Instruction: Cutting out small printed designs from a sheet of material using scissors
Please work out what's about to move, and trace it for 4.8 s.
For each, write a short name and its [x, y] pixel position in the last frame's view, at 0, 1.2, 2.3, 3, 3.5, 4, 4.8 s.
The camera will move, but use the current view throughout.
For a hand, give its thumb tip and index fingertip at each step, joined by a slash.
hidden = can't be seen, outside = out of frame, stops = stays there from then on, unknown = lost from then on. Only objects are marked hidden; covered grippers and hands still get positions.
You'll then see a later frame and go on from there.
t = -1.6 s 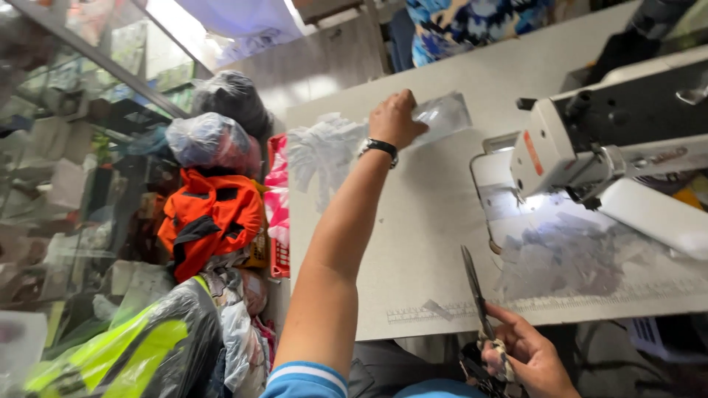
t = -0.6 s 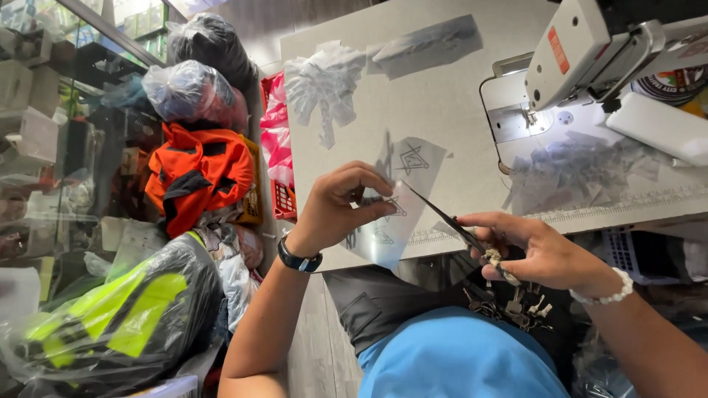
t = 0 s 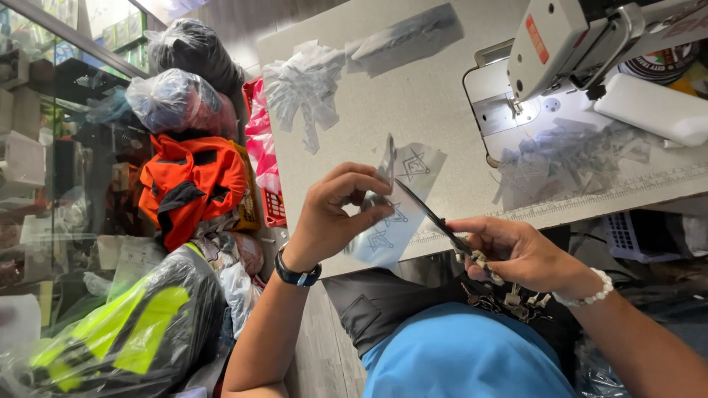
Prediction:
metal scissors with cloth-wrapped handles: [451, 234] [449, 223] [503, 234] [480, 229] [473, 228] [467, 230] [466, 229]
translucent printed film sheet: [396, 202] [424, 214] [485, 208] [418, 135] [397, 133] [425, 146] [437, 151]
left hand: [391, 208]/[390, 188] [416, 207]/[416, 182] [487, 185]/[484, 164] [410, 143]/[401, 117] [400, 155]/[379, 117] [425, 172]/[409, 129] [436, 180]/[420, 136]
right hand: [471, 275]/[449, 225] [466, 272]/[448, 218] [488, 242]/[493, 207] [486, 271]/[483, 224] [482, 277]/[476, 227] [476, 278]/[470, 219] [476, 274]/[471, 225]

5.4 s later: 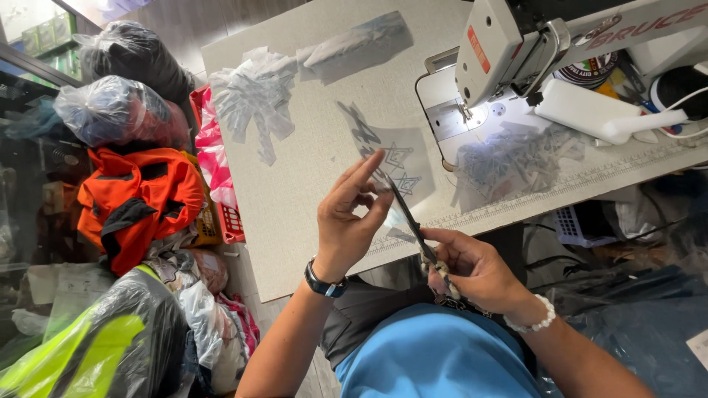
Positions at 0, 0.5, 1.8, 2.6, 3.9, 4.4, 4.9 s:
metal scissors with cloth-wrapped handles: [419, 235] [466, 235] [447, 250] [489, 232] [418, 200] stops
translucent printed film sheet: [392, 168] [375, 188] [403, 212] [423, 167] [371, 167] [384, 172] [385, 169]
left hand: [389, 194]/[373, 152] [364, 201]/[360, 167] [383, 229]/[407, 200] [423, 184]/[413, 141] [371, 196]/[344, 172] [387, 199]/[363, 173] [384, 196]/[362, 168]
right hand: [430, 283]/[423, 232] [490, 283]/[466, 235] [482, 287]/[447, 242] [511, 279]/[495, 231] [396, 186]/[395, 159] [388, 192]/[393, 153] [409, 184]/[408, 158]

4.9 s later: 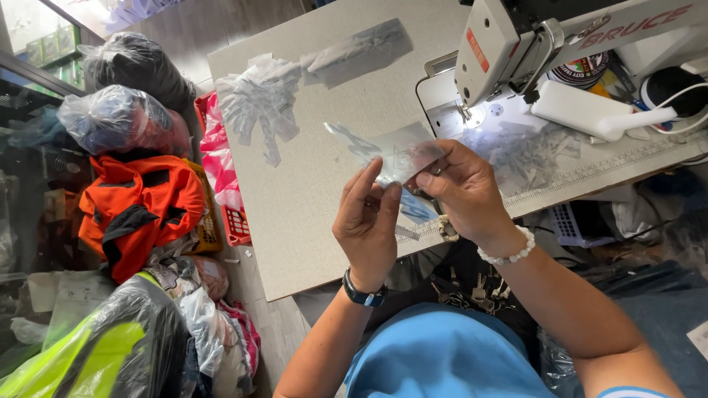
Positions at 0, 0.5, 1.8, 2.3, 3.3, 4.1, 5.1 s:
translucent printed film sheet: [396, 164] [400, 203] [416, 202] [407, 210] [407, 208] stops
left hand: [396, 190]/[374, 162] [396, 204]/[389, 183] [412, 201]/[416, 192] [391, 198]/[399, 197] [410, 200]/[409, 204] [416, 210]/[412, 209] [410, 212]/[409, 207]
right hand: [420, 177]/[418, 153] [414, 196]/[409, 177] [426, 185]/[425, 187] [424, 194]/[421, 175] [418, 206]/[420, 197] [418, 206]/[421, 202] [417, 211]/[418, 207]

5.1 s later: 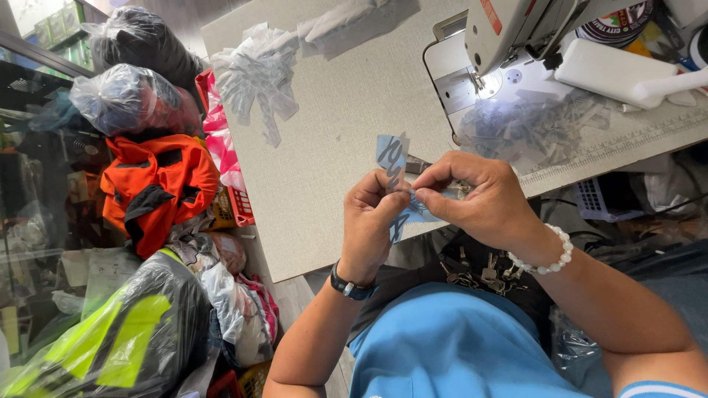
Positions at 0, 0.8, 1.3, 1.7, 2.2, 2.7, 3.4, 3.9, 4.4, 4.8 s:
translucent printed film sheet: [400, 190] [407, 184] [402, 183] [414, 174] [368, 152] [355, 154] [377, 165] [369, 152] [382, 161] [388, 183]
left hand: [411, 193]/[409, 188] [416, 197]/[414, 197] [396, 177]/[399, 180] [413, 204]/[408, 185] [357, 172]/[338, 160] [341, 176]/[326, 162] [359, 181]/[344, 169] [353, 170]/[339, 156] [365, 178]/[348, 161] [372, 184]/[361, 166]
right hand: [417, 193]/[417, 189] [420, 191]/[422, 189] [438, 166]/[444, 139] [426, 162]/[423, 169] [398, 154]/[394, 144] [389, 172]/[387, 155] [401, 177]/[400, 182] [404, 167]/[398, 158] [402, 174]/[404, 172] [412, 183]/[416, 189]

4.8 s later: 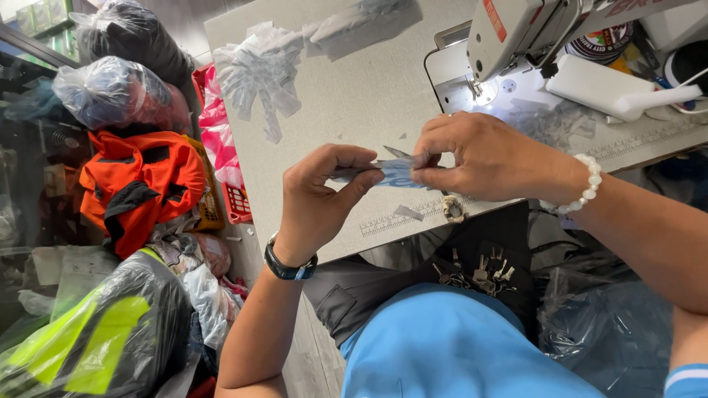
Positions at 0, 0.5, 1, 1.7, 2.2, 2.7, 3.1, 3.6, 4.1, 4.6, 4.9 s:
translucent printed film sheet: [396, 172] [396, 150] [402, 156] [400, 151] [402, 150] [389, 160] [285, 84] hidden hidden hidden hidden
translucent printed film sheet: hidden hidden hidden hidden hidden hidden [360, 27] [360, 27] [381, 24] [335, 58] [302, 75]
left hand: [382, 173]/[373, 155] [380, 167]/[365, 150] [386, 171]/[373, 152] [384, 170]/[371, 152] [385, 170]/[372, 153] [377, 179]/[370, 166] [271, 93]/[260, 86] [359, 43]/[344, 5] [369, 30]/[363, 6] [325, 53]/[318, 29] [298, 112]/[274, 75]
right hand: [419, 175]/[422, 180] [420, 174]/[416, 167] [418, 171]/[422, 173] [429, 176]/[427, 174] [418, 171]/[417, 167] [414, 171]/[415, 155] [432, 191]/[433, 172] [435, 184]/[439, 175] [443, 185]/[446, 178] [441, 202]/[441, 175] [456, 204]/[445, 173]

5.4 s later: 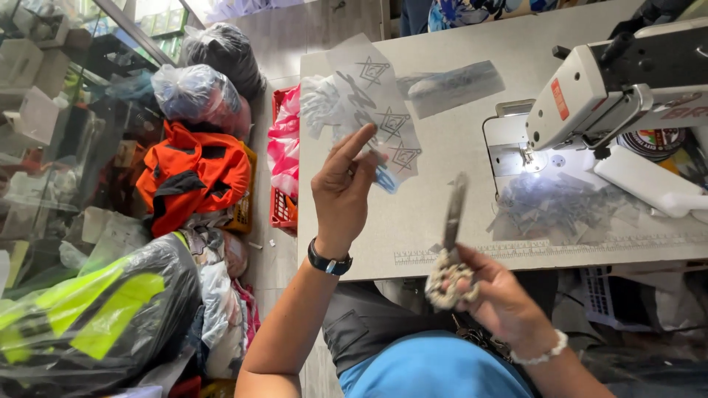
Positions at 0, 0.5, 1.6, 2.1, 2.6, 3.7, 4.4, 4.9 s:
metal scissors with cloth-wrapped handles: [450, 243] [437, 264] [438, 240] [454, 271] [473, 266] [467, 267] [465, 270] [463, 272]
translucent printed film sheet: [374, 113] [395, 128] [419, 129] [401, 141] [454, 196] [469, 190] [477, 199] [488, 203]
left hand: [372, 159]/[368, 131] [400, 176]/[391, 143] [426, 187]/[422, 152] [404, 185]/[394, 152] [426, 217]/[445, 191] [435, 221]/[457, 190] [438, 230]/[465, 196] [437, 231]/[468, 198]
right hand: [462, 285]/[448, 248] [445, 310]/[439, 247] [447, 286]/[447, 238] [472, 316]/[460, 266] [509, 311]/[476, 256] [507, 303]/[473, 257] [512, 307]/[472, 261] [499, 306]/[467, 259]

